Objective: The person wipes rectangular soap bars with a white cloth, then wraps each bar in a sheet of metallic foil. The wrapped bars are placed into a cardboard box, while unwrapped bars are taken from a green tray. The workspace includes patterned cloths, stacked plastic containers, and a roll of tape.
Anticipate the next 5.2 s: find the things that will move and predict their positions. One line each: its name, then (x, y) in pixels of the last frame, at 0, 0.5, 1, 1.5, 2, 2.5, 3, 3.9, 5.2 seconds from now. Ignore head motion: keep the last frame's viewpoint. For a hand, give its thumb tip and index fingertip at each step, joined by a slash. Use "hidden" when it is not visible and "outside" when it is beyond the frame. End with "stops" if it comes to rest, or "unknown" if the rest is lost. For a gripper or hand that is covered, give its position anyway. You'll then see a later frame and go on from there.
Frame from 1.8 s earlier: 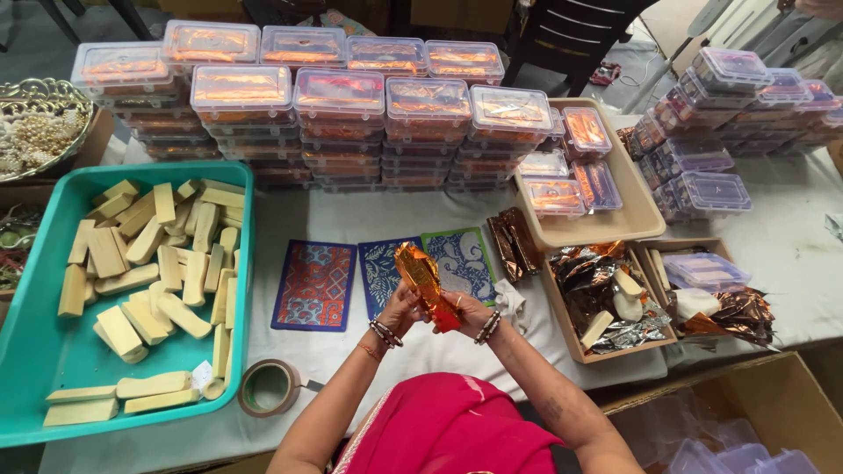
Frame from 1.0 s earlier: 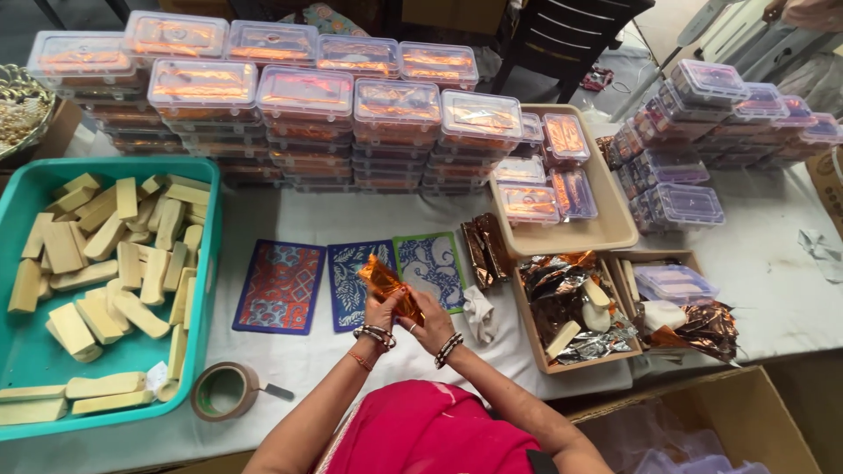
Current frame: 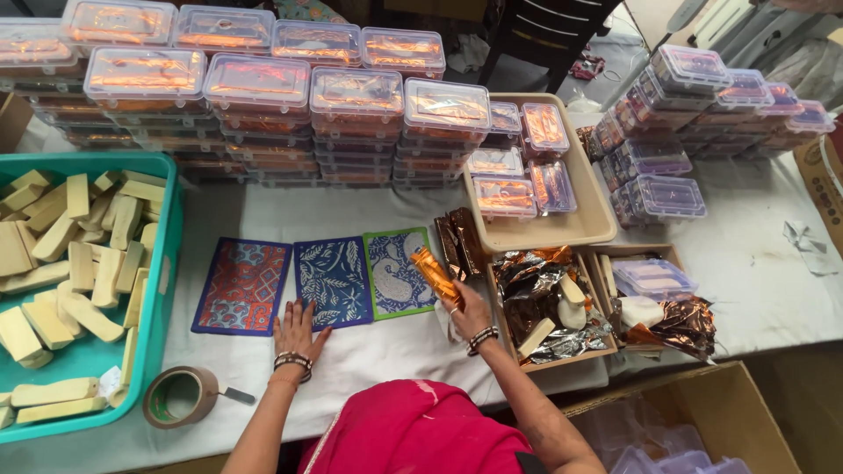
copper foil-wrapped soap bundle: (436, 275) (455, 232) (459, 233) (458, 247) stops
rounded cream soap bar: (55, 391) (55, 391) (55, 391) (55, 391) (55, 391) (55, 391) (41, 403) (27, 382) (27, 382)
long cream soap bar: (62, 409) (62, 409) (62, 409) (62, 409) (62, 409) (62, 409) (43, 422) (75, 372) (75, 372)
left hand: (328, 325)/(310, 299) (329, 331)/(312, 304) (329, 330)/(313, 304) (328, 330)/(310, 305) (322, 324)/(307, 304) (126, 368)/(88, 363) (118, 394)/(78, 377) (97, 314)/(94, 305) (327, 341)/(326, 318)
right hand: (442, 302)/(449, 280) (452, 252)/(467, 241) (449, 263)/(468, 249) (427, 327)/(427, 302) (426, 321)/(428, 300) (425, 321)/(428, 302) (427, 320)/(430, 300) (429, 322)/(432, 302) (444, 311)/(449, 298)

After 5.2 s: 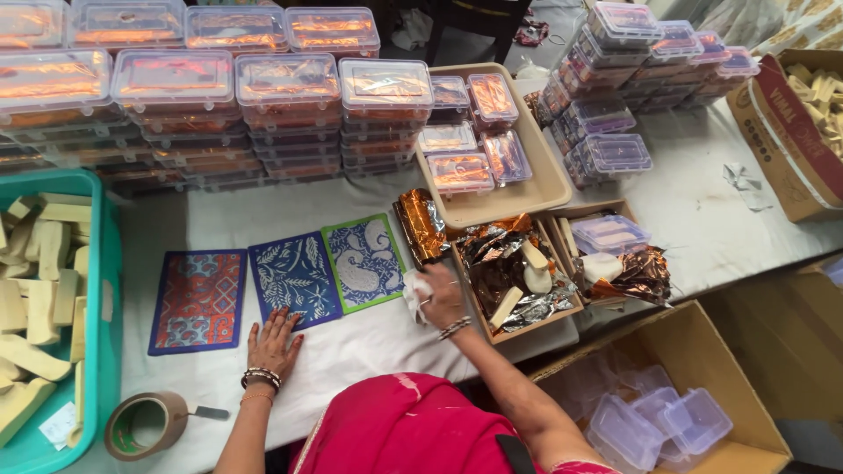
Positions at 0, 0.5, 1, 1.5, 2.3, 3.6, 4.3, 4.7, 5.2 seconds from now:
cream soap bar: hidden hidden hidden hidden hidden hidden outside (231, 246) (296, 278)
cream soap bar: hidden hidden hidden hidden hidden hidden (24, 254) (248, 261) (307, 301)
left hand: (299, 335)/(296, 313) (300, 333)/(296, 310) (302, 333)/(297, 311) (302, 331)/(297, 309) (300, 334)/(297, 313) (19, 369)/outside outside (228, 260)/(228, 241) (306, 313)/(300, 293)
right hand: (416, 289)/(419, 275) (535, 261)/(546, 252) (528, 255)/(542, 245) (555, 238)/(563, 235) (370, 321)/(369, 297) (383, 318)/(381, 298) (382, 317)/(380, 297) (379, 317)/(378, 298) (409, 306)/(416, 284)

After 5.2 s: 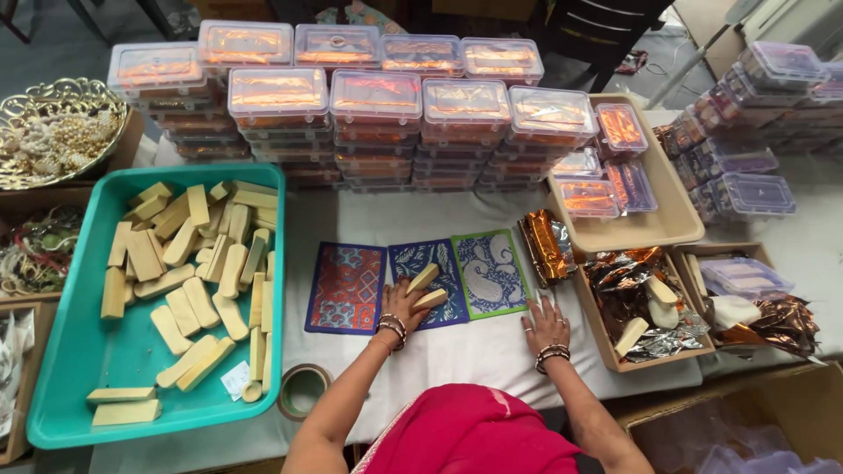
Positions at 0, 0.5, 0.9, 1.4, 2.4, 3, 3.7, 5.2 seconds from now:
white wiping cloth: (545, 305) (534, 302) (477, 295) (505, 276) (491, 286) (503, 273) (507, 290) (499, 284)
cream soap bar: (423, 278) (419, 283) (419, 283) (419, 283) (419, 283) (419, 283) (419, 283) (489, 309)
cream soap bar: (429, 300) (437, 304) (487, 282) (486, 310) (475, 309) (494, 317) (489, 310) (486, 312)
left hand: (428, 311)/(424, 292) (434, 309)/(425, 299) (441, 286)/(469, 285) (470, 298)/(479, 308) (453, 291)/(471, 294) (471, 300)/(482, 308) (486, 312)/(478, 311) (493, 309)/(495, 318)
right hand: (523, 319)/(531, 299) (525, 307)/(529, 293) (477, 313)/(471, 299) (512, 269)/(506, 268) (494, 290)/(487, 289) (510, 263)/(501, 267) (512, 277)/(509, 278) (510, 276)/(501, 281)

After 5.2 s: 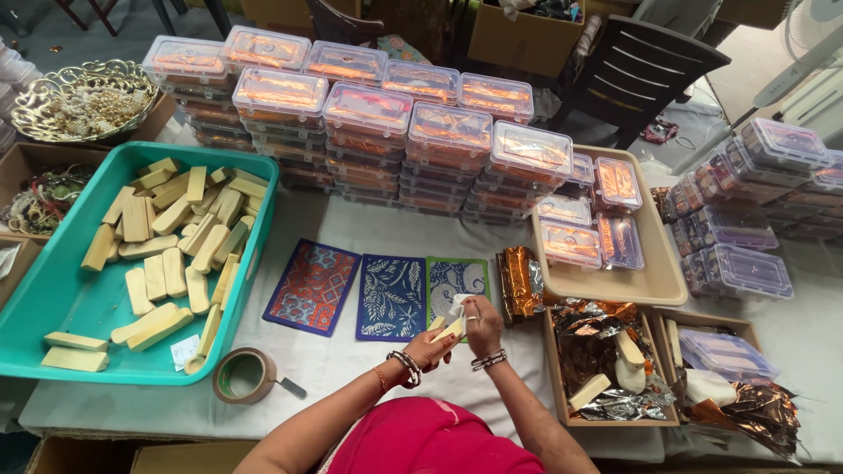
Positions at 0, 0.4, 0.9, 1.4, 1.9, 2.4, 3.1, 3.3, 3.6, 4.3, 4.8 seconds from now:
white wiping cloth: (460, 307) (427, 317) (471, 299) (451, 312) (427, 319) (465, 323) (468, 324) (468, 326) (426, 319) (434, 322) (465, 302)
cream soap bar: (449, 332) (454, 312) (442, 332) (440, 340) (452, 313) (417, 306) (384, 314) stops
cream soap bar: (436, 324) (436, 324) (436, 324) (436, 324) (436, 324) (436, 324) (434, 325) (423, 326) (454, 315) (453, 309) (440, 330)
left hand: (452, 333)/(454, 343) (431, 311)/(444, 320) (431, 320)/(441, 326) (442, 325)/(442, 342) (436, 318)/(447, 329) (422, 309)/(419, 314) (431, 342)/(429, 313) (421, 330)/(422, 327) (438, 319)/(444, 328) (441, 317)/(449, 328) (441, 322)/(447, 335)
right hand: (473, 301)/(465, 305) (436, 329)/(436, 318) (477, 294)/(472, 296) (460, 308)/(455, 312) (435, 330)/(433, 320) (472, 314)/(471, 312) (461, 342)/(463, 325) (465, 335)/(465, 322) (432, 324)/(428, 317) (438, 331)/(440, 319) (474, 294)/(469, 300)

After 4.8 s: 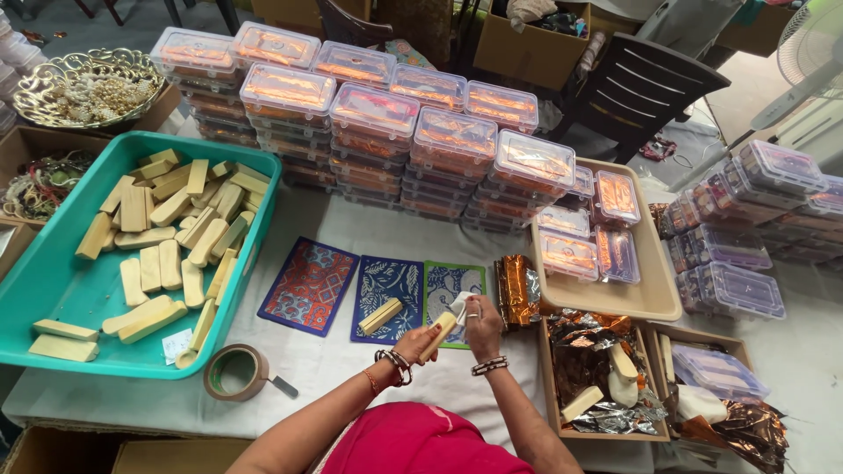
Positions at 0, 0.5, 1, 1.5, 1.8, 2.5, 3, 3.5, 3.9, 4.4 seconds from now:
white wiping cloth: (462, 305) (433, 314) (461, 325) (462, 321) (422, 311) (421, 330) (465, 312) (441, 319) (460, 331) (458, 328)
cream soap bar: (381, 316) (381, 316) (388, 305) (392, 310) (406, 313) (445, 322) (430, 324) (427, 355) (388, 300) (367, 290)
cream soap bar: (439, 333) (430, 349) (415, 317) stops
left hand: (437, 325)/(442, 339) (434, 326)/(438, 341) (407, 319)/(401, 310) (392, 308)/(387, 298) (424, 316)/(434, 327) (432, 322)/(442, 328) (431, 324)/(430, 321) (436, 345)/(437, 348) (397, 308)/(385, 294) (417, 337)/(417, 302)
right hand: (472, 298)/(466, 304) (438, 316)/(435, 310) (450, 338)/(456, 324) (458, 329)/(457, 318) (422, 323)/(421, 310) (420, 339)/(421, 329) (476, 304)/(468, 310) (444, 318)/(440, 318) (457, 330)/(464, 322) (450, 345)/(455, 324)

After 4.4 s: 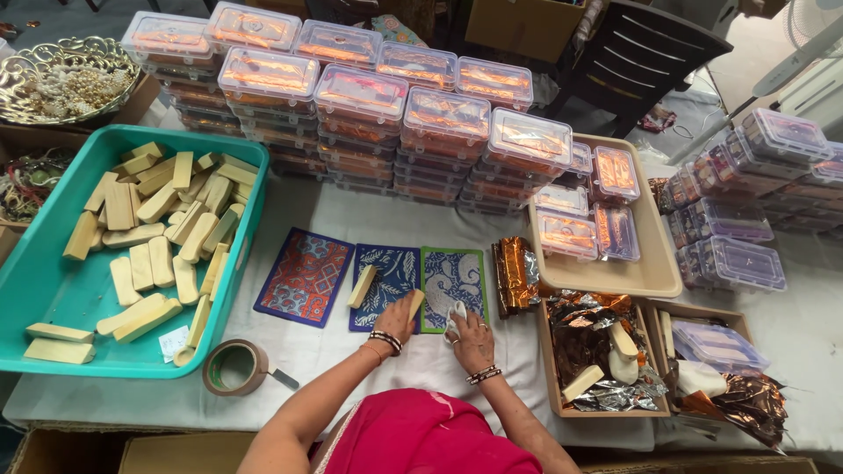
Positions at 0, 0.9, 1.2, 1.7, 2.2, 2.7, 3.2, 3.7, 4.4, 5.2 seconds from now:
white wiping cloth: (456, 317) (462, 301) (424, 313) (457, 319) (458, 318) (478, 326) (455, 331) (453, 322) (480, 326) (496, 336)
cream soap bar: (362, 286) (362, 286) (362, 286) (362, 286) (351, 272) (421, 293) (410, 288) (428, 288) (403, 318) (400, 327)
cream soap bar: (415, 305) (422, 320) (405, 304) (379, 279) (372, 283) (418, 310) (461, 284) (442, 286) (405, 323) (402, 334)
left hand: (416, 327)/(415, 292) (432, 332)/(425, 315) (430, 334)/(422, 298) (378, 294)/(376, 269) (354, 293)/(362, 277) (421, 315)/(427, 300) (412, 281)/(416, 268) (441, 303)/(436, 281) (400, 335)/(399, 309) (393, 346)/(396, 318)
right hand: (449, 335)/(453, 313) (469, 297)/(465, 295) (423, 318)/(422, 310) (452, 330)/(455, 312) (452, 333)/(457, 313) (430, 322)/(432, 297) (469, 287)/(463, 280) (437, 305)/(444, 286) (479, 336)/(474, 322) (413, 342)/(405, 318)

